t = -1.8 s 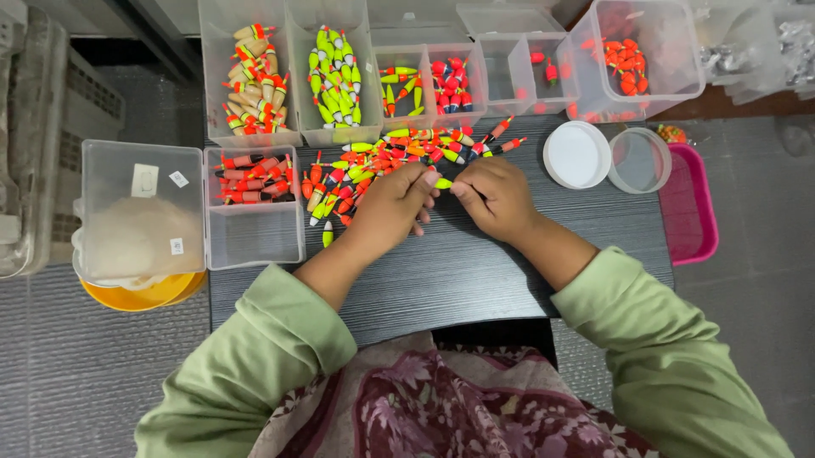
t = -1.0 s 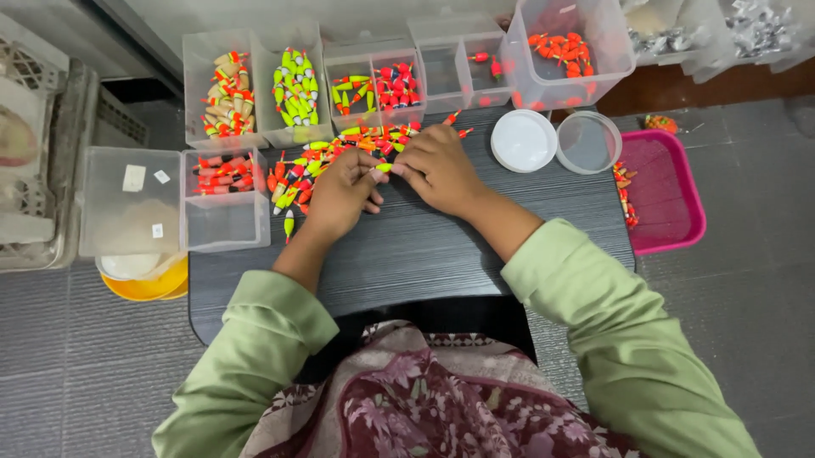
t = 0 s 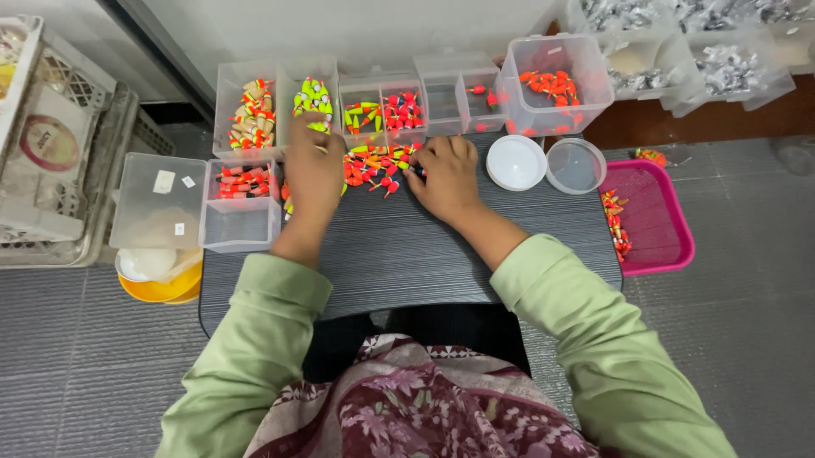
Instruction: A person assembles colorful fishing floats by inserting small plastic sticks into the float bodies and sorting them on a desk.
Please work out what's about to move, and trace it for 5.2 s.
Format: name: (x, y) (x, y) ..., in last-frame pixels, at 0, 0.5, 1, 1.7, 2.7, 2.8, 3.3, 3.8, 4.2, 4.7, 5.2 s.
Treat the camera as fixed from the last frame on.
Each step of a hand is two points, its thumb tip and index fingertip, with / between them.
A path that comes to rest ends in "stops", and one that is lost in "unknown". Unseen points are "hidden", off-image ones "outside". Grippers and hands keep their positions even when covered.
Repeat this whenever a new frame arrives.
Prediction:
yellow float with white end: hidden (394, 168) (395, 178) (390, 175) (394, 181) (396, 181) (395, 183) (319, 120) hidden hidden hidden
left hand: (333, 138)/(322, 120) (380, 173)/(382, 169) (378, 189)/(384, 179) (373, 186)/(382, 180) (376, 186)/(381, 182) (378, 186)/(381, 182) (380, 190)/(383, 188) (319, 144)/(326, 137) (340, 167)/(351, 151) (368, 182)/(372, 182) (368, 180)/(372, 183)
right hand: (408, 172)/(416, 164) (401, 171)/(402, 162) (396, 174)/(400, 175) (390, 176)/(393, 171) (398, 173)/(414, 194) (398, 172)/(415, 196) (398, 169)/(414, 197) (404, 164)/(397, 180) (382, 187)/(385, 173) (384, 186)/(383, 174) (387, 183)/(390, 176)

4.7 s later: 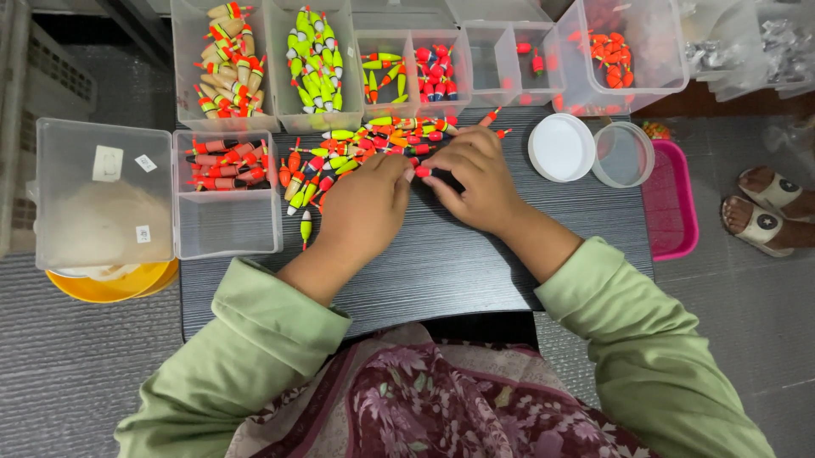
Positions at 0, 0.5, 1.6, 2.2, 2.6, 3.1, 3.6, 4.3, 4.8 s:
red and navy float: hidden hidden hidden hidden hidden (420, 150) (420, 150) (436, 160) (429, 173)
left hand: (407, 174)/(407, 171) (409, 174)/(409, 173) (410, 176)/(411, 174) (410, 173)/(411, 167) (406, 170)/(409, 167) (402, 167)/(406, 152) (399, 171)/(401, 145) (411, 177)/(411, 153) (420, 178)/(422, 176)
right hand: (422, 177)/(422, 162) (427, 174)/(429, 163) (429, 174)/(433, 162) (427, 174)/(430, 153) (432, 167)/(431, 152) (430, 166)/(432, 151) (482, 119)/(478, 97) (452, 167)/(456, 160) (439, 171)/(438, 164)

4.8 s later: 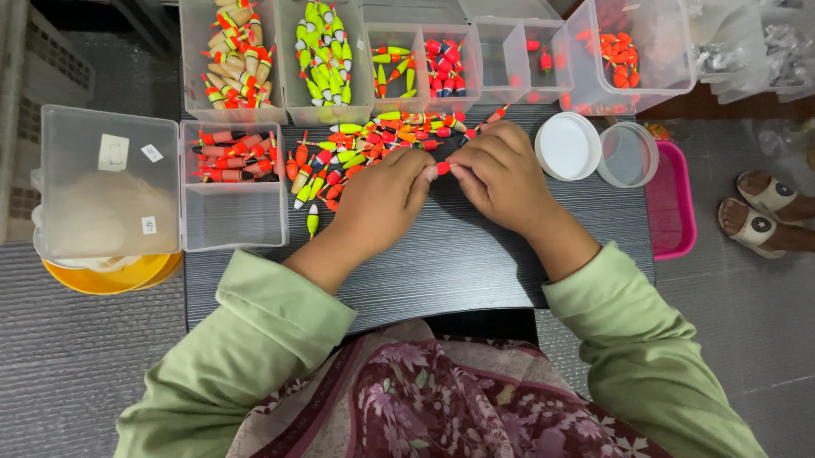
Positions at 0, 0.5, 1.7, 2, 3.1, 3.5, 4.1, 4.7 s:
left hand: (431, 173)/(432, 171) (432, 179)/(427, 169) (433, 176)/(427, 167) (434, 171)/(428, 157) (436, 172)/(431, 160) (433, 175)/(433, 159) (401, 142)/(388, 105) (423, 155)/(412, 154)
right hand: (450, 166)/(449, 159) (448, 170)/(444, 172) (448, 167)/(444, 175) (448, 164)/(444, 174) (447, 169)/(443, 177) (448, 167)/(444, 175) (441, 136)/(438, 118) (423, 161)/(420, 145)

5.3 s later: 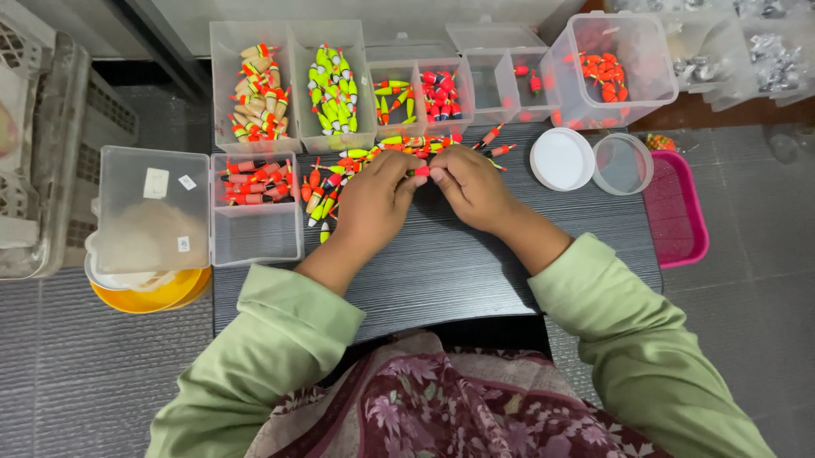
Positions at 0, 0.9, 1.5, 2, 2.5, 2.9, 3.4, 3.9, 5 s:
round red float: (422, 170) (427, 167) (425, 167) (423, 168) (491, 98) (525, 68) stops
left hand: (422, 177)/(421, 167) (427, 177)/(425, 160) (424, 175)/(419, 161) (421, 175)/(420, 162) (420, 170)/(414, 139) (410, 169)/(413, 155) (405, 170)/(406, 159) (411, 172)/(412, 170) (415, 176)/(421, 181)
right hand: (434, 170)/(429, 173) (441, 163)/(436, 174) (438, 162)/(434, 174) (434, 163)/(430, 181) (501, 114)/(488, 121) (494, 112)/(483, 105) (424, 185)/(422, 169) (432, 170)/(428, 158) (424, 176)/(427, 160)

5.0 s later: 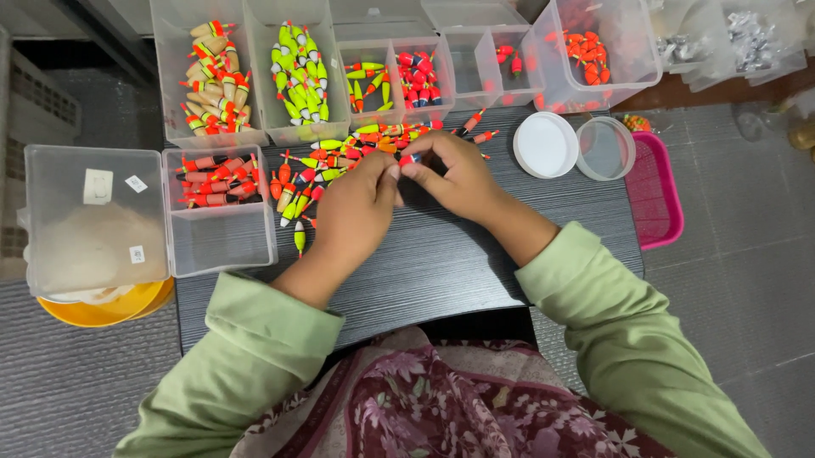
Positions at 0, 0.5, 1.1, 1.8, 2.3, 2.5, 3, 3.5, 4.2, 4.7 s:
red and navy float: (407, 162) (411, 167) (412, 174) (428, 151) hidden hidden hidden hidden hidden hidden
left hand: (394, 171)/(400, 175) (401, 178)/(417, 185) (407, 179)/(415, 189) (388, 158)/(392, 163) (367, 144)/(370, 137) (381, 154)/(383, 141) (394, 167)/(394, 151) (392, 164)/(390, 163) (393, 166)/(388, 170) (392, 168)/(386, 171)
right hand: (403, 169)/(406, 152) (416, 164)/(406, 156) (408, 161)/(414, 185) (428, 132)/(428, 170) (421, 152)/(425, 142) (423, 153)/(424, 134) (405, 164)/(401, 150) (411, 163)/(408, 150) stops

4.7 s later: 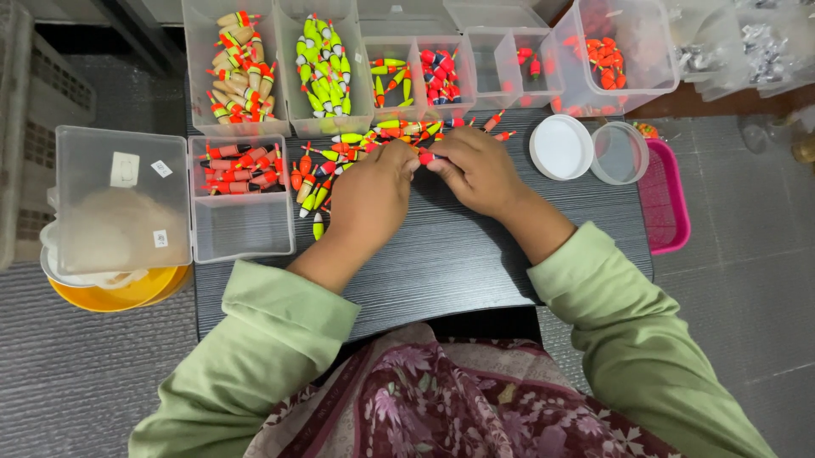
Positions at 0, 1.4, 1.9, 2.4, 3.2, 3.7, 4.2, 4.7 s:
red and navy float: (425, 158) (427, 157) (456, 93) hidden hidden hidden hidden hidden
tan wooden float with orange end: hidden hidden (438, 142) (435, 145) (424, 149) (420, 154) stops
left hand: (414, 163)/(407, 166) (415, 163)/(412, 167) (405, 151)/(396, 121) (402, 152)/(397, 132) (411, 149)/(417, 145) (420, 159)/(413, 149) (420, 159)/(416, 148) (419, 152)/(414, 147)
right hand: (429, 162)/(428, 151) (431, 161)/(431, 157) (480, 99)/(460, 111) (441, 150)/(436, 135) (439, 153)/(436, 149) (439, 154)/(430, 162) stops

